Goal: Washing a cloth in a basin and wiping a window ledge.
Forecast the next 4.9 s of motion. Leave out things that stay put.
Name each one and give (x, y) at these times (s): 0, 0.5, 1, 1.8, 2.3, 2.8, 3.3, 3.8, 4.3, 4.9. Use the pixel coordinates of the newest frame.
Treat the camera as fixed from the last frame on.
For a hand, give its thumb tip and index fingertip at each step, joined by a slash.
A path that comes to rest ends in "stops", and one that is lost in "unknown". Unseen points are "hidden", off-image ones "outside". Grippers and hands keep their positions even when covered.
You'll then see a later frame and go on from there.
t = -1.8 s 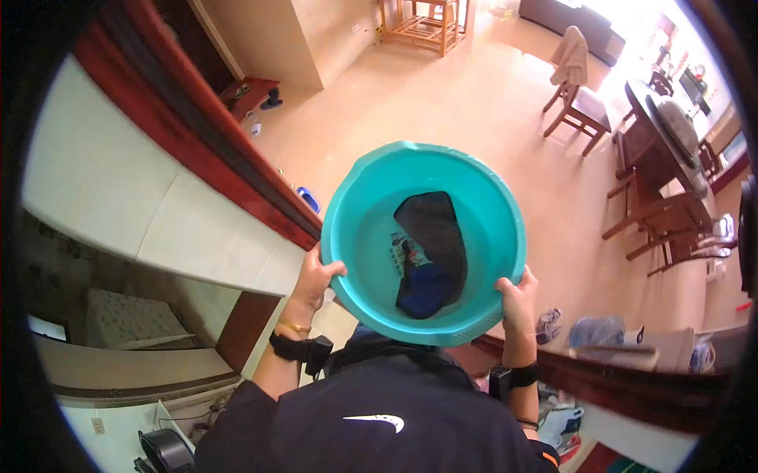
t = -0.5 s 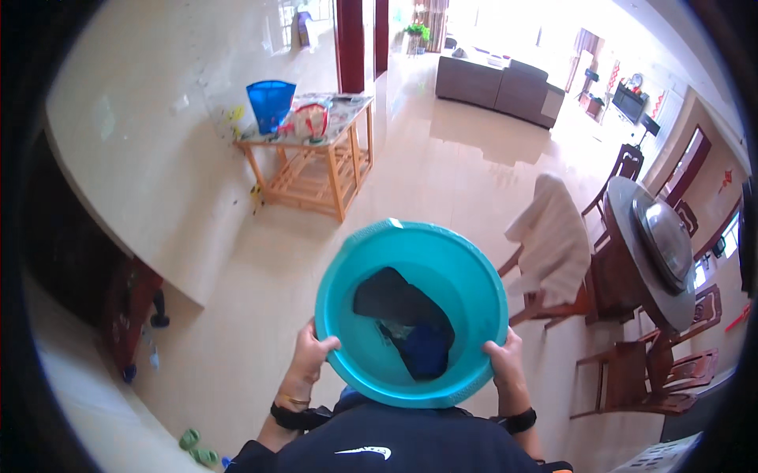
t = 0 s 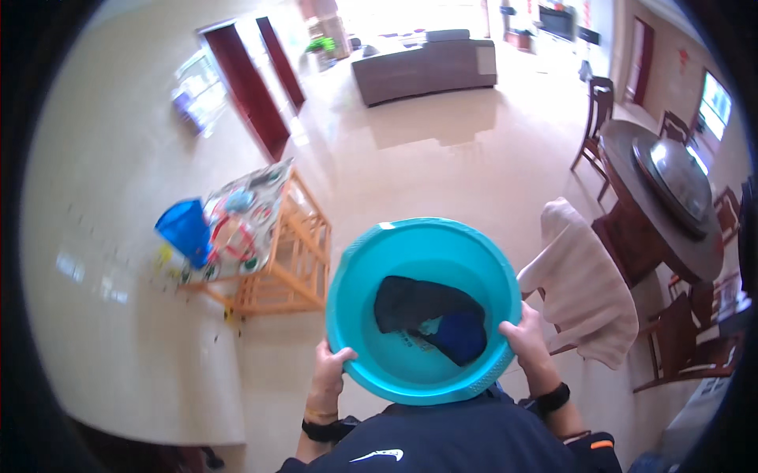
turquoise plastic basin: (423, 310) (427, 161) (471, 100) (520, 66) (550, 60) (572, 60) (599, 64) (618, 69) (637, 74) (648, 78)
left hand: (354, 355)/(350, 333) (375, 183)/(373, 174) (431, 102)/(434, 99) (496, 62)/(498, 62) (531, 55)/(533, 56) (558, 54)/(560, 56) (587, 58)/(588, 60) (608, 63)/(609, 64) (627, 69)/(628, 71) (640, 73)/(640, 74)
right hand: (505, 325)/(503, 308) (478, 170)/(477, 165) (500, 111)/(505, 114) (539, 75)/(541, 76) (565, 69)/(566, 69) (585, 68)/(586, 69) (609, 71)/(610, 71) (627, 75)/(628, 76) (644, 79)/(645, 80) (656, 84)/(657, 85)

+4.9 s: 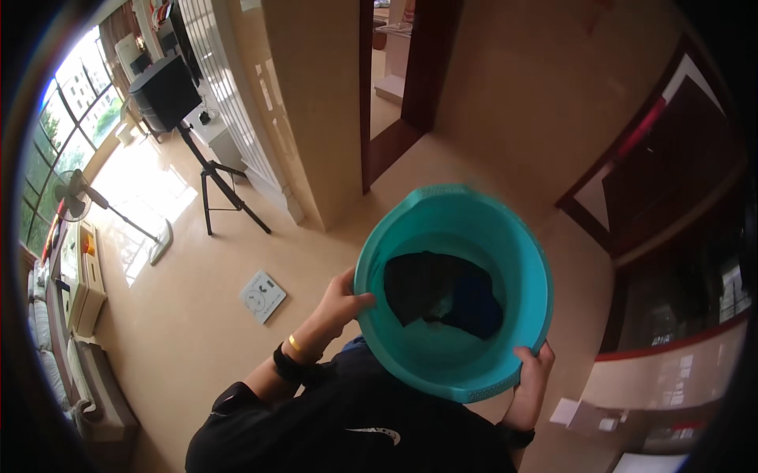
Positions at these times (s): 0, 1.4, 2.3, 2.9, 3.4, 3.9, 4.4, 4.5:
turquoise plastic basin: (454, 293) (434, 53) (356, 23) (337, 11) (333, 1) outside outside outside
left hand: (374, 295)/(378, 268) (414, 59)/(405, 59) (344, 28)/(338, 29) (322, 14)/(319, 15) (320, 3)/(318, 3) outside outside outside
right hand: (520, 347)/(523, 330) (470, 57)/(467, 56) (381, 20)/(377, 21) (360, 9)/(359, 9) outside outside outside outside

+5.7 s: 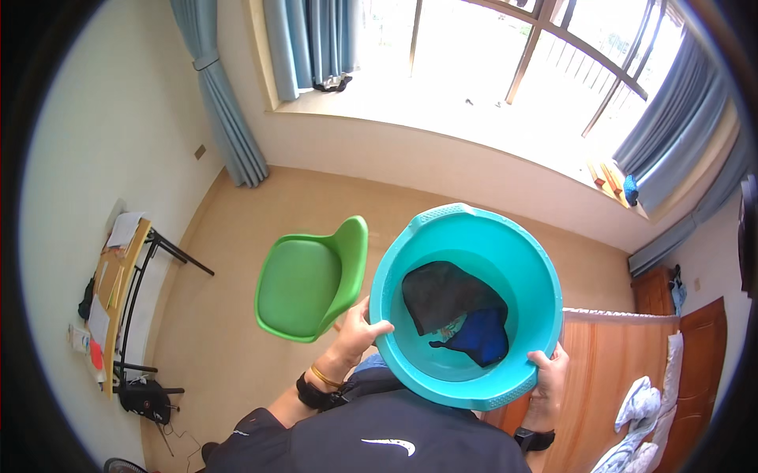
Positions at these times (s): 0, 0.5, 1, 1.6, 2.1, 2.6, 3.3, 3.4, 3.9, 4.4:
turquoise plastic basin: (465, 306) (489, 174) (483, 129) (473, 117) (472, 120) (470, 107) stops
bunch of black and white socks: (333, 84) (333, 84) (333, 84) (333, 84) (333, 84) (333, 84) (352, 84) (353, 88) (370, 78) (376, 84)
left hand: (393, 327)/(392, 298) (438, 186)/(432, 176) (449, 133)/(443, 129) (447, 121)/(442, 121) (451, 119)/(446, 123) (363, 94)/(355, 97) (348, 87)/(347, 83) (346, 85)/(346, 81) (366, 81)/(367, 77) (370, 85)/(369, 84)
right hand: (534, 352)/(537, 335) (536, 209)/(535, 203) (518, 154)/(517, 151) (500, 138)/(502, 136) (498, 139)/(500, 138) (532, 110)/(535, 113) (522, 100)/(524, 107) (507, 83)/(509, 89) (485, 66)/(486, 69) (477, 96)/(478, 98)

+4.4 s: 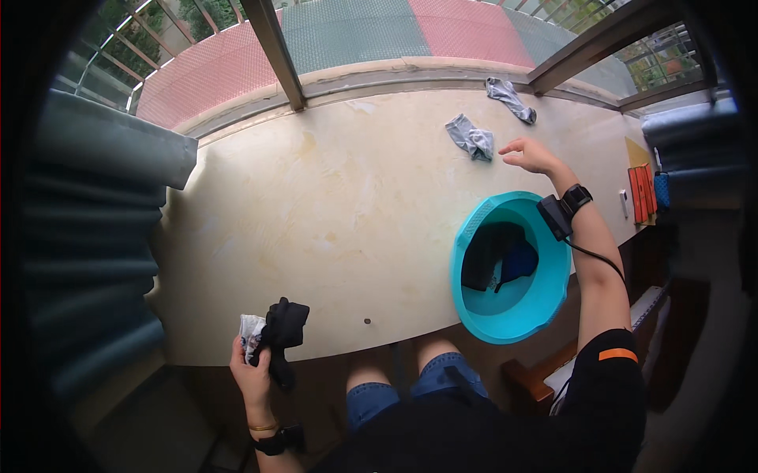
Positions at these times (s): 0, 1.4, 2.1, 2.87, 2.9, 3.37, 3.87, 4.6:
bunch of black and white socks: (274, 333) (312, 328) (319, 350) (286, 374) (284, 376) (280, 370) (305, 384) (343, 301)
light gray sock: (470, 138) (503, 112) (308, 332) (278, 368) (278, 371) (282, 371) (310, 386) (365, 295)
light gray sock: (510, 99) (503, 98) (329, 315) (283, 349) (282, 351) (271, 357) (296, 382) (351, 302)
small coin: (367, 320) (367, 320) (367, 320) hidden hidden hidden hidden (224, 400)
left hand: (266, 350)/(255, 334) (306, 335)/(293, 328) (321, 344)/(310, 331) (288, 369)/(271, 358) (286, 371)/(269, 361) (280, 367)/(272, 371) (308, 376)/(310, 390) (355, 289)/(374, 301)
right hand: (505, 160)/(504, 156) (529, 91)/(523, 86) (362, 394)/(347, 388) (441, 290)/(445, 285) (441, 287)/(445, 283) (339, 230)/(338, 229) (229, 307)/(227, 308) (219, 398)/(218, 401)

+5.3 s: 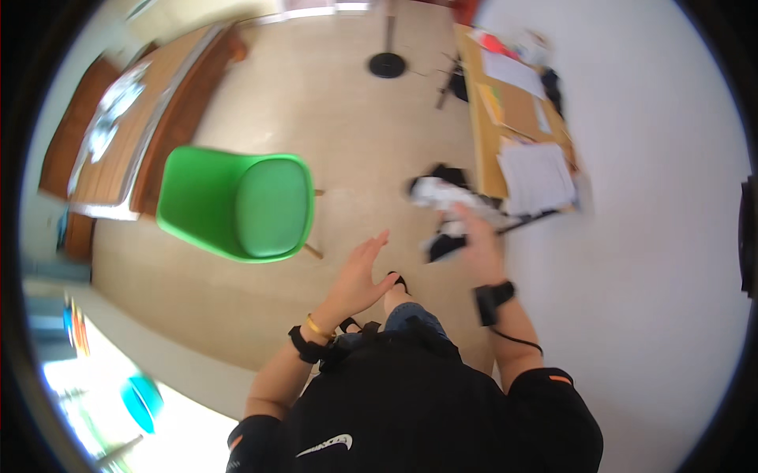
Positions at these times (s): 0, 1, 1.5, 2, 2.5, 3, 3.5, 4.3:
dark gray and blue cloth: (147, 250) (147, 250) (147, 250) (147, 250) (147, 250) (132, 449) (131, 445) (121, 451)
left hand: (396, 276)/(388, 229) (230, 457)/(217, 454) outside (141, 460)/(144, 463) (121, 449)/(127, 449) (130, 457)/(141, 455) (140, 455)/(139, 451) (134, 467)/(128, 453)
right hand: (466, 235)/(464, 208) (238, 269)/(242, 253) (113, 307)/(113, 301) (76, 357)/(79, 358) (108, 422)/(109, 421) (127, 442)/(130, 445) (125, 448)/(128, 449) (110, 451)/(114, 451)

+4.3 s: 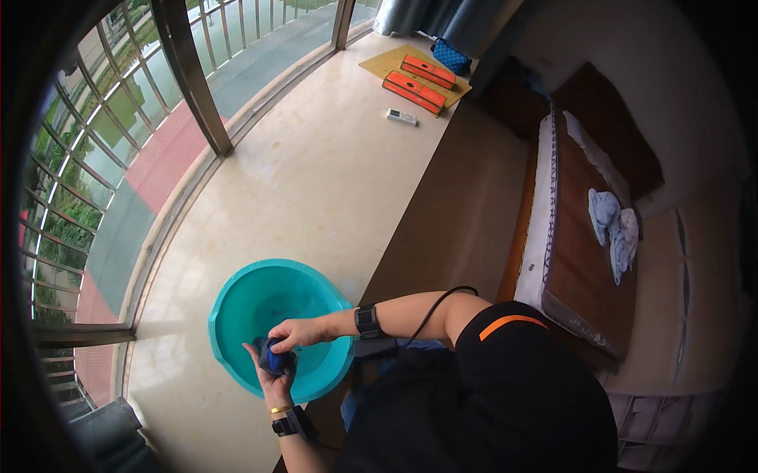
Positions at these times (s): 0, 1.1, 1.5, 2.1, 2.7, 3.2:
dark gray and blue cloth: (275, 356) (277, 343) (281, 317) (270, 334) (275, 323) (295, 306)
left hand: (243, 345)/(269, 339) (273, 328)/(287, 322) (305, 314)/(291, 317) (271, 325)/(288, 320) (305, 310)/(300, 316) (317, 305)/(312, 311)
right hand: (272, 352)/(273, 354) (259, 330)/(265, 324) (271, 315)/(275, 308) (249, 296)/(249, 316) (255, 317)/(259, 322) (275, 291)/(278, 292)

